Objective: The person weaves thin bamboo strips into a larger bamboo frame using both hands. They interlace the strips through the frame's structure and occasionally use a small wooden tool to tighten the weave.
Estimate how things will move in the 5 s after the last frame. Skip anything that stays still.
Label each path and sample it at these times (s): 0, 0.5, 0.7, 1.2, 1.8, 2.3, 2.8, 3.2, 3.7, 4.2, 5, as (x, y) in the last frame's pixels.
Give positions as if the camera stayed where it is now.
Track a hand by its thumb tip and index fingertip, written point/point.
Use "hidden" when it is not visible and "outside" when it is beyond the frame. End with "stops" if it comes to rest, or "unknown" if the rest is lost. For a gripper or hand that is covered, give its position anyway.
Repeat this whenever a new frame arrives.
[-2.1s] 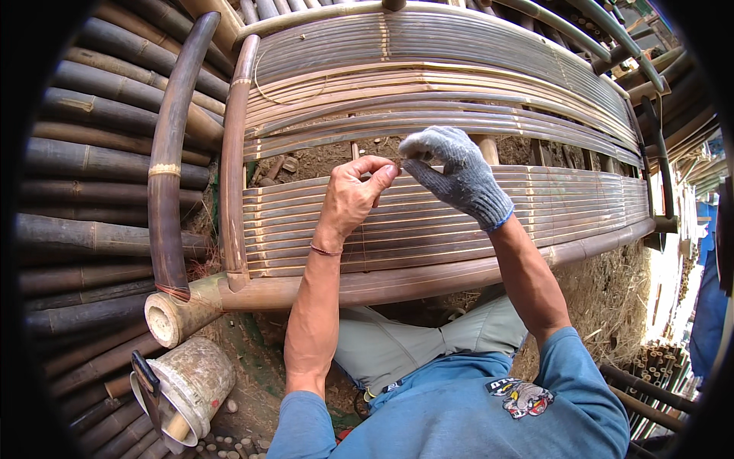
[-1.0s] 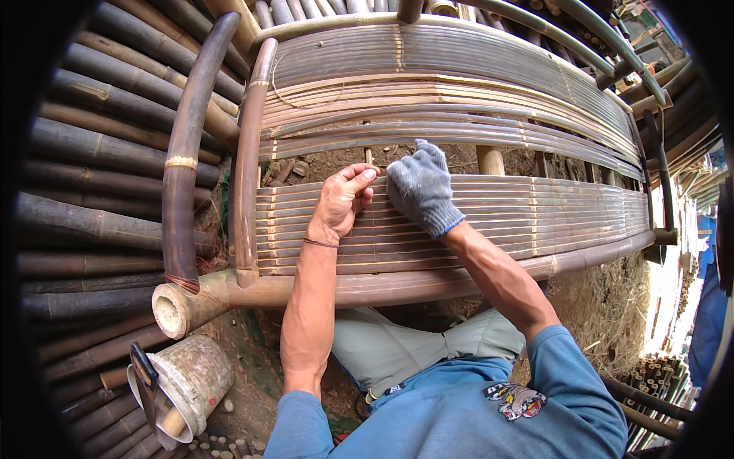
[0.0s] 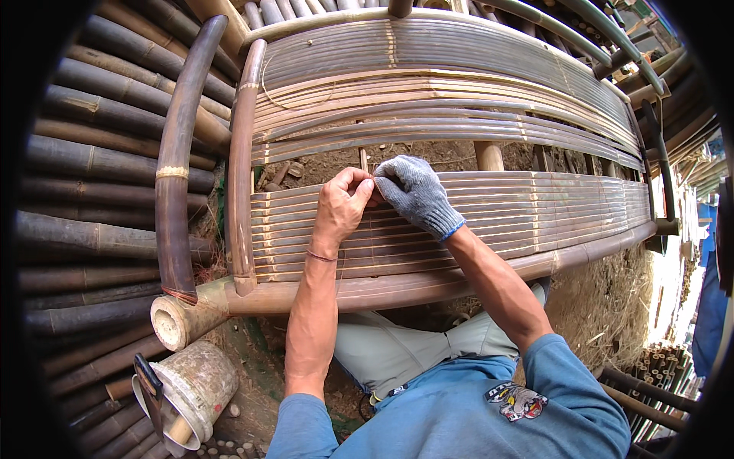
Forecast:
thin orange-brown binding string: (374, 178) (374, 172) (372, 173) (366, 172) (370, 173) (374, 179) (438, 297) (457, 345) (420, 299) (351, 239) (384, 200)
left hand: (371, 180)/(373, 180) (369, 175)/(368, 172) (368, 178)/(368, 173) (361, 173)/(364, 176) (365, 172)/(366, 175) (374, 179)/(372, 183) (469, 370)/(457, 368) (471, 378)/(462, 381) (436, 338)/(417, 291) (323, 258)/(329, 253) (379, 201)/(381, 205)
right hand: (378, 180)/(382, 176) (378, 176)/(383, 175) (380, 176)/(383, 172) (379, 184)/(372, 165) (381, 183)/(380, 176) (378, 186)/(383, 178) (417, 221)/(405, 225) (487, 332)/(454, 302) (444, 315)/(441, 302) (454, 184)/(457, 166) (390, 202)/(397, 224)

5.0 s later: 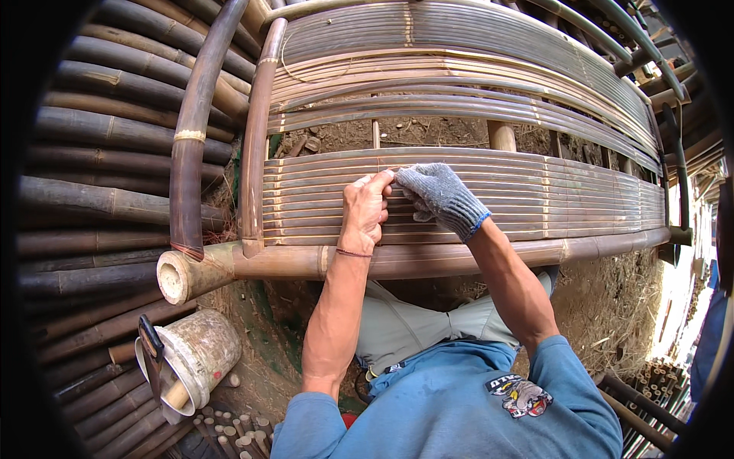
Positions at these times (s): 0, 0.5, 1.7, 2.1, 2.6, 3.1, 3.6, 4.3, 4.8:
thin orange-brown binding string: (393, 171) (395, 166) (392, 167) (385, 166) (377, 169) (372, 161) (354, 170) (402, 174) (399, 194)
left hand: (389, 172)/(391, 177) (396, 171)/(396, 181) (391, 175)/(395, 185) (387, 175)/(390, 186) (381, 176)/(387, 182) (369, 177)/(374, 185) (347, 172)/(349, 180) (384, 182)/(379, 186) (390, 198)/(398, 195)
right hand: (399, 173)/(405, 195) (407, 176)/(405, 190) (402, 176)/(410, 177) (405, 190)/(412, 188) (386, 167)/(391, 183) (394, 157)/(397, 178) (382, 181)/(364, 169) (417, 173)/(417, 165) (413, 211)/(421, 208)

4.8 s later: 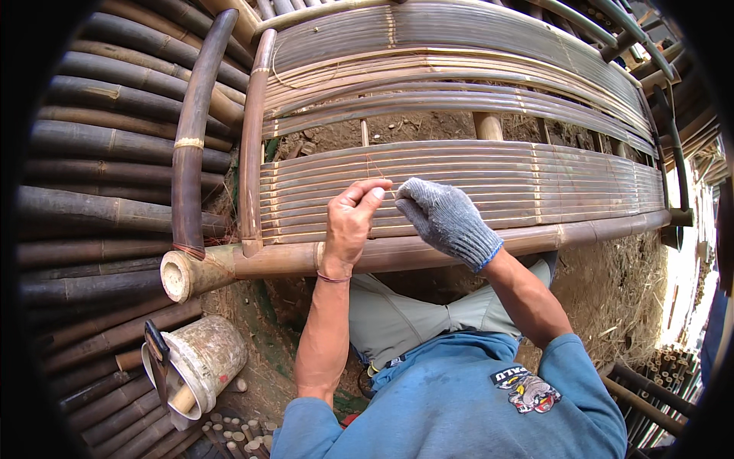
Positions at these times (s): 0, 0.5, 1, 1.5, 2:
thin orange-brown binding string: (387, 187) (353, 160) (370, 174) (368, 174) (381, 179)
left hand: (379, 192)/(386, 188) (361, 174)/(363, 174) (365, 179)/(364, 174) (361, 176)/(365, 175) (376, 188)/(384, 183)
right hand: (401, 203)/(409, 199) (370, 181)/(363, 165) (379, 179)/(379, 169) (376, 182)/(376, 170) (390, 195)/(398, 195)

